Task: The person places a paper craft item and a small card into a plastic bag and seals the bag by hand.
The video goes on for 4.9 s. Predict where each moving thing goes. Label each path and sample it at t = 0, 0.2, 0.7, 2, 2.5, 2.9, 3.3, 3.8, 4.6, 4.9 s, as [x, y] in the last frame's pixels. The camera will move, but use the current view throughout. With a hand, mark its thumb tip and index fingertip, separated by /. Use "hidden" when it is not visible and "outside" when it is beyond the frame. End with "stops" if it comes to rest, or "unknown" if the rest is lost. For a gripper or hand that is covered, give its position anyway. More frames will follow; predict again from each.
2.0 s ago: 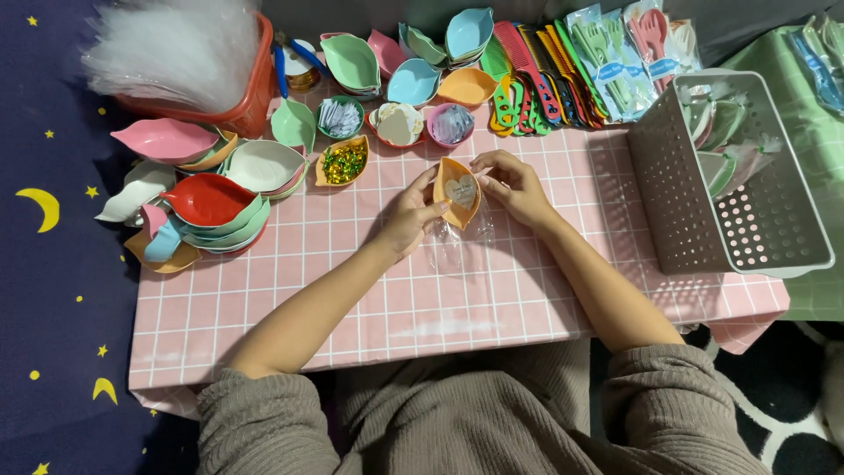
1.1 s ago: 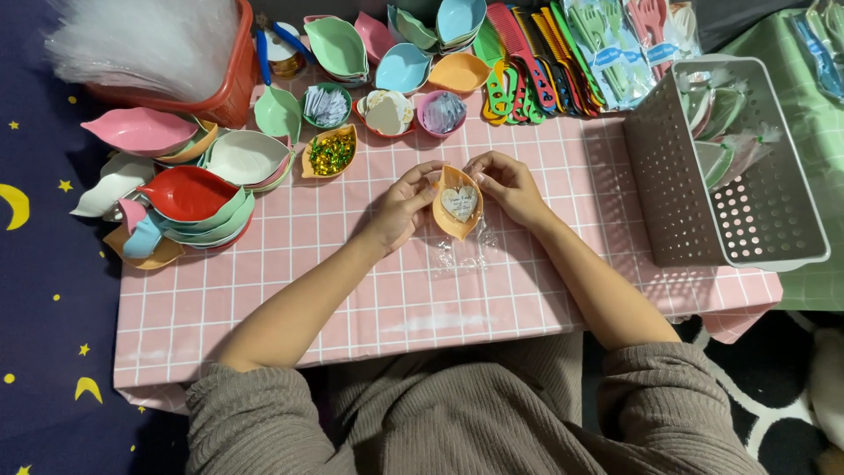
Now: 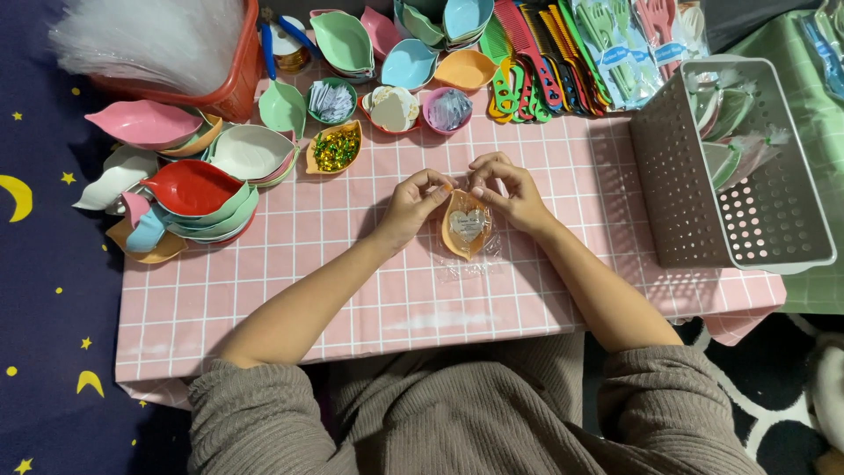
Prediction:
orange leaf dish with heart card in clear plastic bag: [466, 223] [466, 228] [464, 240] [463, 225] [463, 227] [462, 225] [462, 224] stops
left hand: [450, 184]/[450, 182] [449, 183]/[450, 182] [455, 185]/[454, 185] [455, 193]/[456, 165] [452, 198]/[455, 168] [452, 196]/[455, 169] [451, 196]/[453, 168] [449, 194]/[451, 165] stops
right hand: [470, 192]/[474, 191] [469, 191]/[475, 190] [465, 196]/[481, 197] [471, 176]/[477, 174] [474, 173]/[484, 166] [483, 167]/[494, 156] [486, 164]/[490, 154] stops

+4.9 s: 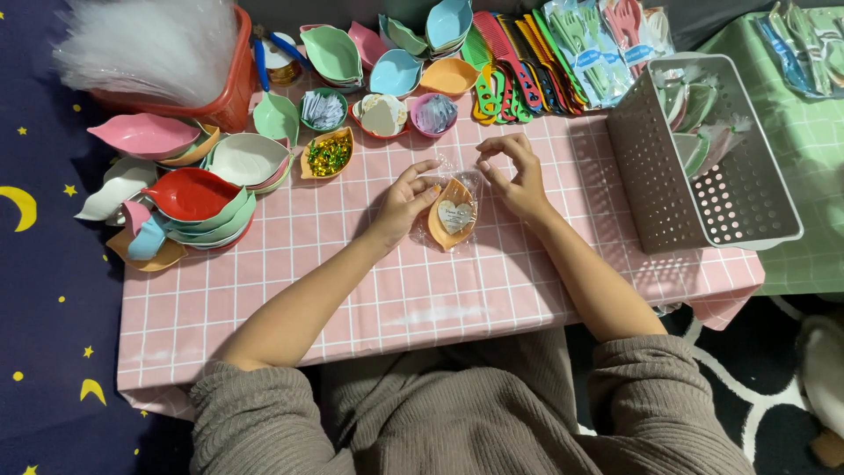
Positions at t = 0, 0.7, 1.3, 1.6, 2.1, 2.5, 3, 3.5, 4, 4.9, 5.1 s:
orange leaf dish with heart card in clear plastic bag: [452, 214] [452, 216] [448, 204] [449, 204] [441, 210] [439, 209] stops
left hand: [438, 191]/[437, 162] [439, 192]/[438, 163] [429, 183]/[424, 158] [433, 183]/[428, 159] [443, 176]/[440, 175] [442, 173]/[440, 167] [432, 171]/[432, 165] [432, 168]/[433, 167] [431, 165]/[431, 161] [427, 174]/[429, 170] [430, 173]/[432, 168]
right hand: [479, 162]/[479, 147] [480, 161]/[480, 146] [474, 157]/[460, 151] [453, 168]/[446, 169] [449, 171]/[440, 176] [453, 162]/[438, 173] [436, 161]/[430, 182] [439, 170]/[437, 185] [436, 172]/[438, 186] [428, 175]/[425, 174] [438, 170]/[431, 173]

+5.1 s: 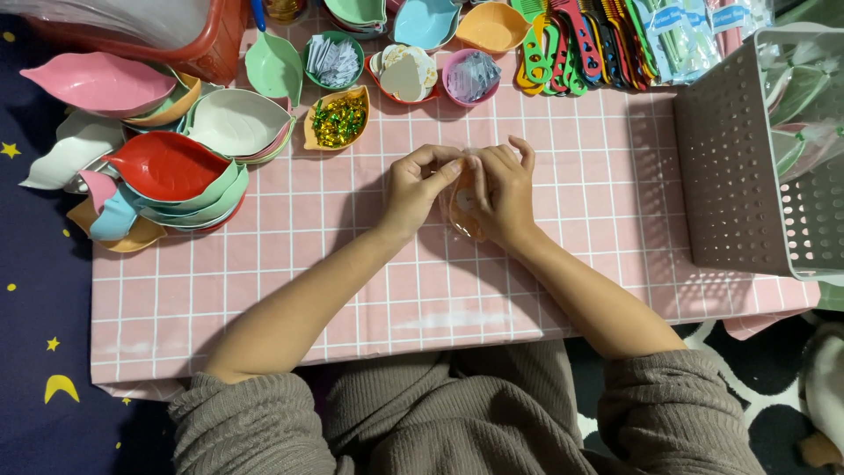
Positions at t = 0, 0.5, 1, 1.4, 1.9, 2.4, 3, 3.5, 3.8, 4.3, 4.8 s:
left hand: [462, 159]/[465, 153] [460, 160]/[461, 155] [458, 154]/[459, 151] [458, 154]/[453, 152] [459, 159]/[468, 157] [465, 169]/[442, 131] [367, 111]/[381, 104] [317, 123]/[327, 128] [313, 121]/[323, 133] [301, 129]/[326, 117] [306, 116]/[334, 103]
right hand: [474, 157]/[463, 159] [474, 158]/[467, 166] [473, 156]/[467, 177] [477, 167]/[453, 174] [465, 167]/[456, 163] [454, 188]/[453, 163] [475, 164]/[474, 165] stops

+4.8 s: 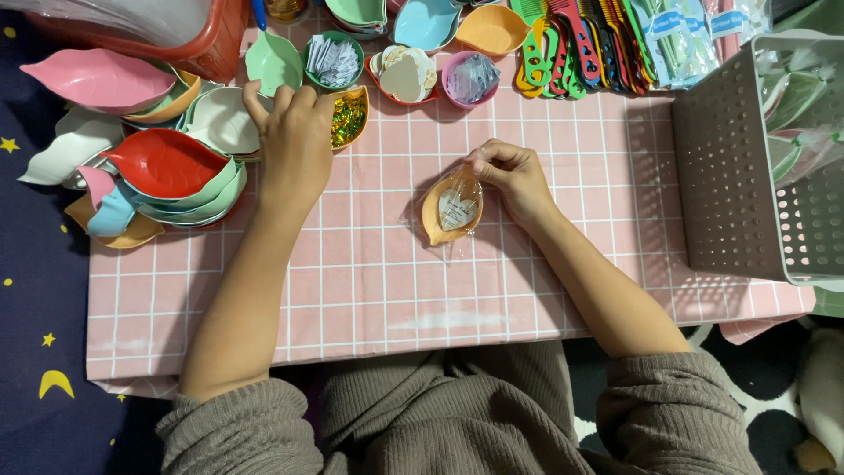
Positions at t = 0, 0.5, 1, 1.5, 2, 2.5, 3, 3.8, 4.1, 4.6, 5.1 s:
green and gold twist tie: hidden hidden hidden hidden [370, 115] [449, 171] [447, 173] [453, 170] [453, 173] [459, 177] [462, 169]
left hand: [306, 116]/[335, 104] [309, 117]/[326, 124] [325, 123]/[342, 127] [330, 110]/[337, 123] [365, 114]/[362, 100] [438, 173]/[454, 166] [436, 178]/[446, 142] [448, 173]/[443, 148] [457, 177]/[455, 168] [450, 185]/[462, 176] [452, 180]/[465, 171]
right hand: [470, 164]/[470, 163] [470, 165]/[469, 163] [469, 165]/[468, 164] [469, 166]/[467, 165] [469, 166]/[466, 164] [454, 173]/[459, 166] [445, 179]/[452, 173] [447, 178]/[459, 168] [451, 174]/[464, 163] [453, 173]/[468, 167] [460, 168]/[466, 159]

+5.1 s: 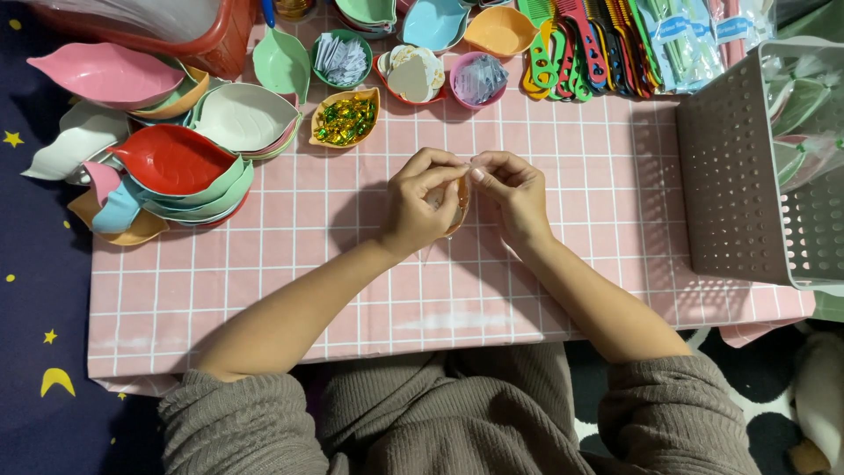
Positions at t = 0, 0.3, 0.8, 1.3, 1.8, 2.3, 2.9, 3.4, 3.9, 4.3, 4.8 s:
orange leaf dish with heart card in clear plastic bag: [456, 211] [450, 213] [443, 214] [430, 230] [437, 221] [456, 222] [458, 218] [457, 221] [456, 213] [465, 201] [467, 197]
green and gold twist tie: [468, 169] [469, 170] [462, 173] [464, 191] [464, 176] [471, 171] [476, 170] [473, 168] [475, 160] [483, 158] [486, 147]
left hand: [458, 180]/[471, 171] [466, 179]/[467, 169] [456, 173]/[458, 162] [461, 196]/[465, 181] [460, 182]/[462, 170] [461, 183]/[472, 177] [467, 182]/[477, 186] [473, 182]/[474, 186] [462, 178]/[471, 164] [455, 181]/[461, 167] [458, 175]/[462, 153]
right hand: [465, 168]/[471, 159] [468, 162]/[471, 158] [465, 172]/[467, 157] [460, 197]/[456, 174] [460, 177]/[467, 177] [465, 167]/[471, 162] [470, 168]/[475, 161] [467, 167]/[473, 160] [482, 150]/[477, 145] [500, 142]/[496, 128] [481, 155]/[479, 151]

